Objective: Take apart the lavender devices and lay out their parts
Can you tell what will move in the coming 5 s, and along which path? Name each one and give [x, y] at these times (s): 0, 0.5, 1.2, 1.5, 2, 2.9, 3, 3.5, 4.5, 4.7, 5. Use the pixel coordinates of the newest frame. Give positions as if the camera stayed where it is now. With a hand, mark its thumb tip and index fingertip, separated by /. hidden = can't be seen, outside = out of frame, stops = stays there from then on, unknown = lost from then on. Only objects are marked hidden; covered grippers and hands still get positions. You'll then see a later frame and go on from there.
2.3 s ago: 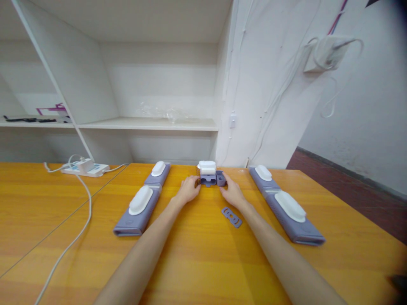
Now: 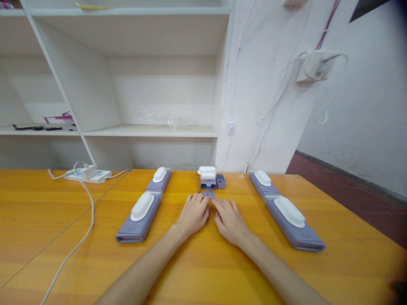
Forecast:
lavender device body: [294, 225] [294, 225] [260, 226] [219, 254] [222, 260] [243, 263] [240, 261] [230, 247] [212, 253] stops
clear plastic cap: [272, 197] [272, 197] [250, 206] [193, 250] [201, 259] [195, 213] stops
white lint roller: hidden hidden hidden hidden hidden [228, 213] [225, 213] [236, 211] [240, 254] [238, 257] [239, 251]
white oval brush: [289, 211] [289, 211] [262, 217] [218, 241] [222, 250] [258, 258] [255, 257] [243, 256] hidden hidden hidden
lavender end cap: [307, 243] [307, 243] hidden hidden hidden [254, 303] [248, 297] [222, 280] hidden hidden hidden
left hand: [208, 208]/[210, 204] [196, 236]/[190, 244] [199, 237]/[193, 235] [208, 283]/[208, 226] [217, 293]/[212, 232] [199, 219]/[198, 202] [199, 219]/[198, 202] outside/[225, 217] [195, 271]/[225, 235] [194, 273]/[222, 236] [196, 280]/[221, 233]
right hand: [219, 215]/[210, 202] [242, 238]/[233, 228] [263, 233]/[266, 211] [229, 279]/[217, 227] [233, 284]/[211, 230] [237, 232]/[230, 216] [238, 230]/[229, 217] [237, 244]/[237, 208] [228, 281]/[233, 242] [226, 283]/[234, 246] [233, 246]/[238, 241]

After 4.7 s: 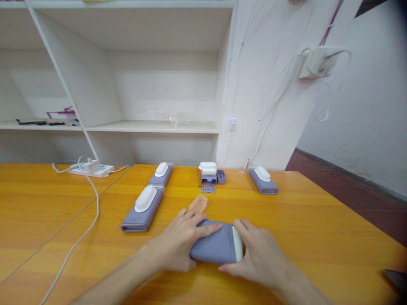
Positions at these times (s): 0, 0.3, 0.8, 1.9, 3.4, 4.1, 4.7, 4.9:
lavender device body: [212, 242] [213, 242] [185, 205] [193, 204] [210, 205] [207, 204] [216, 207] [216, 207]
white lint roller: [238, 244] [239, 238] [225, 190] hidden [249, 197] stops
white oval brush: hidden hidden [199, 200] [197, 189] [214, 196] stops
lavender end cap: hidden hidden [182, 233] [191, 218] hidden [188, 204] hidden hidden
left hand: [195, 259]/[223, 225] [198, 264]/[221, 222] [188, 211]/[187, 191] [190, 192]/[200, 192] [218, 195]/[217, 190] [224, 198]/[210, 192] [220, 200]/[209, 194] [220, 198]/[210, 195]
right hand: [225, 267]/[233, 236] [233, 235]/[238, 231] [228, 196]/[228, 186] [207, 210]/[201, 203] [214, 214]/[220, 191] stops

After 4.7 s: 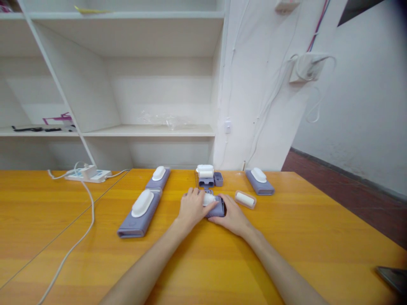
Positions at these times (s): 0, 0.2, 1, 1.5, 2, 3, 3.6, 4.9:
lavender device body: [212, 209] [213, 209] [208, 213] stops
left hand: [217, 202]/[206, 197] [216, 201]/[207, 198] [220, 206]/[212, 197] [205, 212]/[210, 199] [203, 215]/[212, 196] [199, 215]/[209, 197] [198, 215]/[204, 202] [209, 205]/[209, 203]

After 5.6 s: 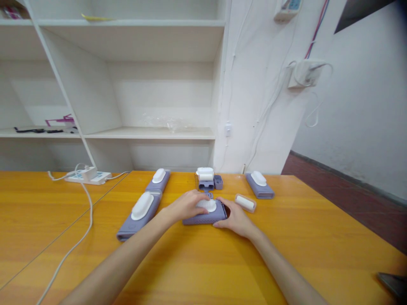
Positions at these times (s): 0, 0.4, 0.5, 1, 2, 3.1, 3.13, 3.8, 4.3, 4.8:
lavender device body: [206, 215] [206, 216] [206, 216] [205, 215] [209, 213] [212, 201] [212, 201] [204, 217] [203, 206] [205, 208]
white oval brush: [207, 205] [207, 207] [207, 206] [202, 200] [224, 201] [236, 217] stops
lavender end cap: [188, 220] [188, 222] [188, 221] [188, 218] hidden hidden hidden [208, 236] [209, 223] [208, 228]
left hand: [208, 212]/[211, 200] [207, 214]/[210, 203] [206, 213]/[210, 202] [203, 202]/[203, 198] [210, 219]/[210, 197] [216, 213]/[202, 193] [216, 213]/[203, 193] [204, 192]/[201, 196] [199, 184]/[194, 185] [205, 189]/[199, 187]
right hand: [215, 225]/[217, 198] [215, 226]/[217, 198] [216, 226]/[217, 198] [217, 226]/[218, 198] [226, 206]/[223, 194] [218, 201]/[229, 188] [217, 200]/[230, 187] [211, 205]/[208, 200] [209, 220]/[207, 218] [208, 225]/[207, 223]

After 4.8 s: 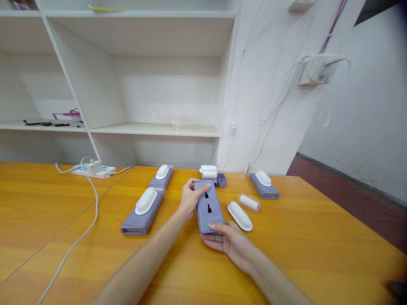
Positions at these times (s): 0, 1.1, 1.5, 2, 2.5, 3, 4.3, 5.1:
left hand: [209, 186]/[203, 184] [212, 181]/[206, 178] [212, 178]/[206, 177] [212, 178]/[206, 177] [210, 178]/[204, 178] [213, 179]/[208, 177] [204, 178]/[206, 176] [206, 179]/[206, 179]
right hand: [212, 223]/[211, 221] [216, 218]/[213, 219] [216, 218]/[211, 214] [216, 218]/[212, 215] [216, 213]/[211, 218] [214, 219]/[210, 216] [207, 230]/[204, 222] [210, 222]/[210, 225]

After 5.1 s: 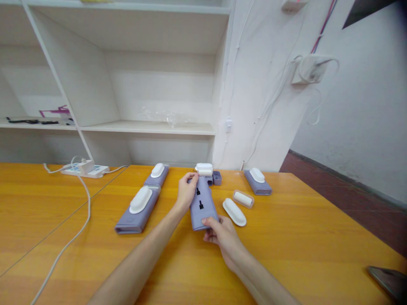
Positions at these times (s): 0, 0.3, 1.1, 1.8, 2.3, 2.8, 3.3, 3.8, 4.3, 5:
lavender device body: [202, 203] [207, 202] [198, 187] [191, 183] [168, 168] [187, 208] [189, 210] [186, 208] stops
lavender end cap: [205, 223] [208, 221] [201, 228] [211, 214] [230, 209] [230, 205] [224, 208] [213, 225] [208, 221] [208, 223]
lavender plate with wire spring: hidden hidden hidden hidden [203, 179] [215, 166] [206, 169] [174, 155] [218, 170] [234, 192]
left hand: [201, 176]/[201, 177] [215, 188]/[205, 183] [204, 175]/[197, 174] [193, 168]/[184, 169] [167, 155]/[153, 160] [199, 208]/[201, 182] [197, 215]/[204, 189] [203, 167]/[202, 169] [204, 182]/[204, 177] [199, 184]/[194, 193]
right hand: [204, 219]/[205, 221] [206, 220]/[207, 220] [200, 232]/[202, 225] [210, 217]/[214, 209] [229, 209]/[235, 202] [229, 206]/[236, 199] [223, 209]/[230, 202] [212, 227]/[216, 213] [212, 221]/[219, 204] [228, 200]/[234, 185]

